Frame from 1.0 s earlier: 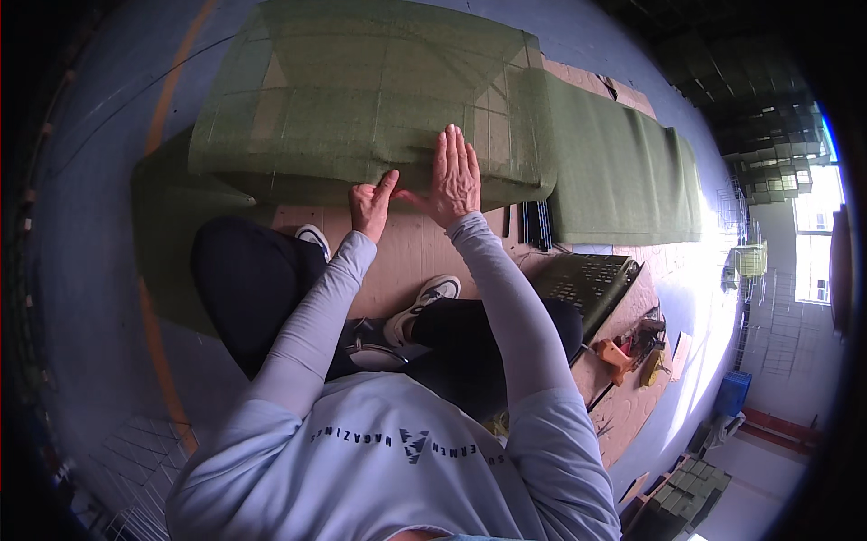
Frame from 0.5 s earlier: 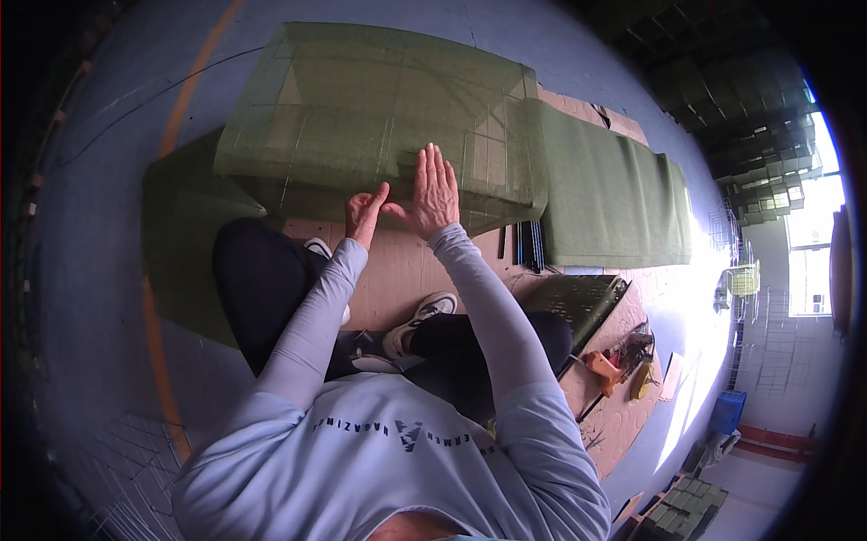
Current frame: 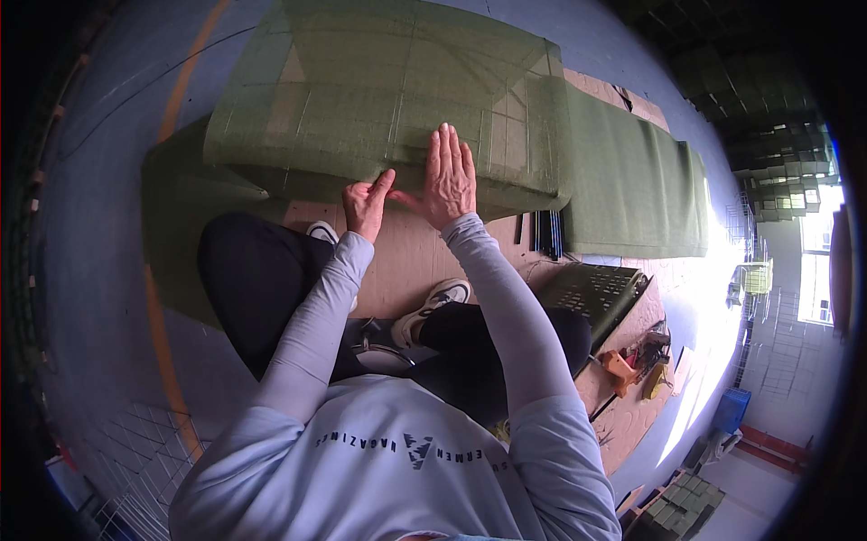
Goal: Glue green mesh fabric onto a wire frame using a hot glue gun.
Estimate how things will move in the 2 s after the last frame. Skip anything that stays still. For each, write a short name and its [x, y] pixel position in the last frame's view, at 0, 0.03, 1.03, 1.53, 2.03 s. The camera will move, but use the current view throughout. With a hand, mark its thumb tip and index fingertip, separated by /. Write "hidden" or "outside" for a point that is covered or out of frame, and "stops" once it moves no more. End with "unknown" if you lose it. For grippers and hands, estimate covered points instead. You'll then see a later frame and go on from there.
left hand: [391, 172]/[380, 200] [392, 171]/[380, 199] [390, 171]/[390, 188] stops
right hand: [394, 195]/[441, 133] [394, 195]/[441, 133] [413, 169]/[445, 121] [414, 165]/[441, 120] [394, 163]/[416, 119]

